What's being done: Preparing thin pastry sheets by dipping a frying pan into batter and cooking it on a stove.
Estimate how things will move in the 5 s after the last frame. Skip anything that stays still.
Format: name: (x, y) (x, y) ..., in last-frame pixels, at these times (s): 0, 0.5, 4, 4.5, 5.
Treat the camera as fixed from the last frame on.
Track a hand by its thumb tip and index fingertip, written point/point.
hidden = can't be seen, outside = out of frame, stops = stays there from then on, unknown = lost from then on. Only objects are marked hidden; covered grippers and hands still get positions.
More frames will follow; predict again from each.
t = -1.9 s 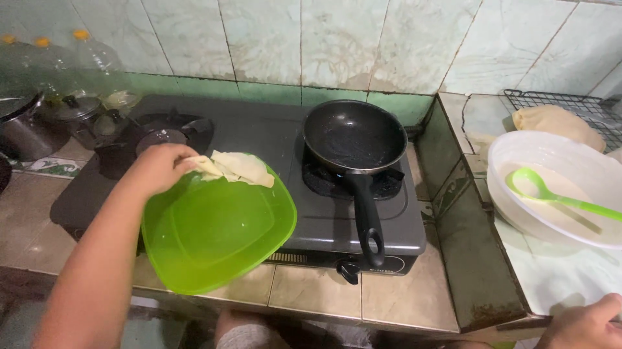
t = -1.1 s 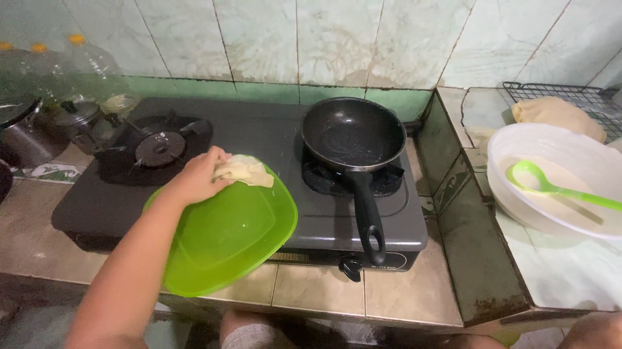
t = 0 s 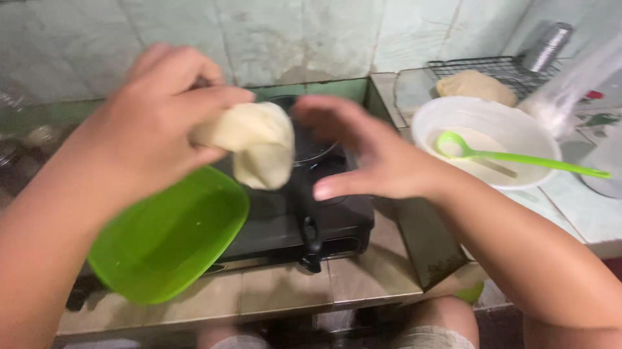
thin pastry sheet: (255, 142) (395, 155) (519, 95) stops
black frying pan: (303, 138) (303, 138) (303, 138) (303, 138) (295, 126)
green plastic ladle: (510, 158) (510, 158) (510, 158) (505, 155) (541, 147)
left hand: (217, 147)/(241, 99) (354, 147)/(424, 91) unknown
right hand: (320, 190)/(307, 107) (421, 129)/(378, 123) (576, 176)/(571, 176) (560, 169)/(550, 178) (573, 158)/(572, 152)

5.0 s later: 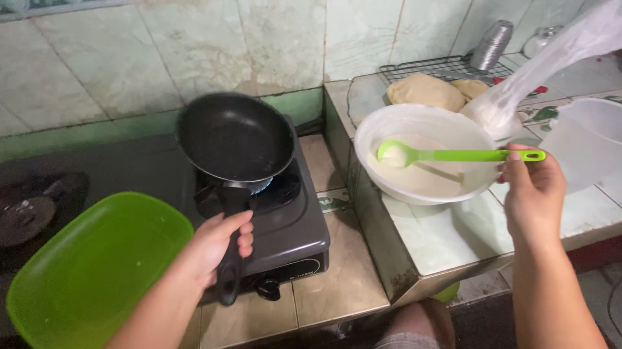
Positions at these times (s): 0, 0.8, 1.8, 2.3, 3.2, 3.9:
black frying pan: (235, 141) (415, 67) (464, 93) (465, 95) (468, 113) (456, 99)
green plastic ladle: (455, 155) (499, 163) (455, 160) (484, 187) (450, 176) (441, 162)
left hand: (248, 213)/(244, 224) (355, 188)/(337, 182) (367, 197)/(348, 193) (365, 198)/(348, 194) (369, 202)/(349, 199) (368, 204)/(348, 201)
right hand: (510, 155)/(510, 148) (558, 163)/(561, 158) (489, 166)/(497, 163) (522, 184)/(531, 181) (484, 177)/(496, 173) (469, 165)/(481, 161)

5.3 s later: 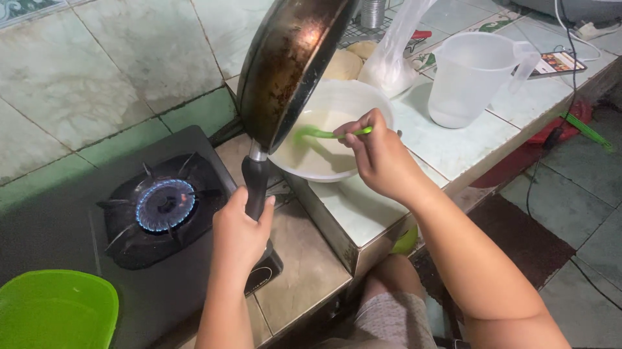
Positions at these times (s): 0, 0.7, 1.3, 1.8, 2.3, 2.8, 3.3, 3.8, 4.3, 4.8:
black frying pan: (294, 66) (297, 64) (289, 66) (289, 66) (300, 64) (316, 75) (323, 77) (327, 78) (324, 81) (320, 82)
green plastic ladle: (330, 134) (374, 124) (357, 120) (352, 140) (337, 126) (374, 136) (336, 127) (377, 136) (336, 130) (366, 143)
right hand: (350, 137)/(361, 130) (399, 110)/(407, 104) (377, 105)/(389, 99) (375, 123)/(385, 116) (360, 122)/(371, 118) (396, 119)/(406, 114) (357, 128)/(366, 120) (399, 120)/(408, 114) (354, 131)/(362, 123) (387, 131)/(396, 126)

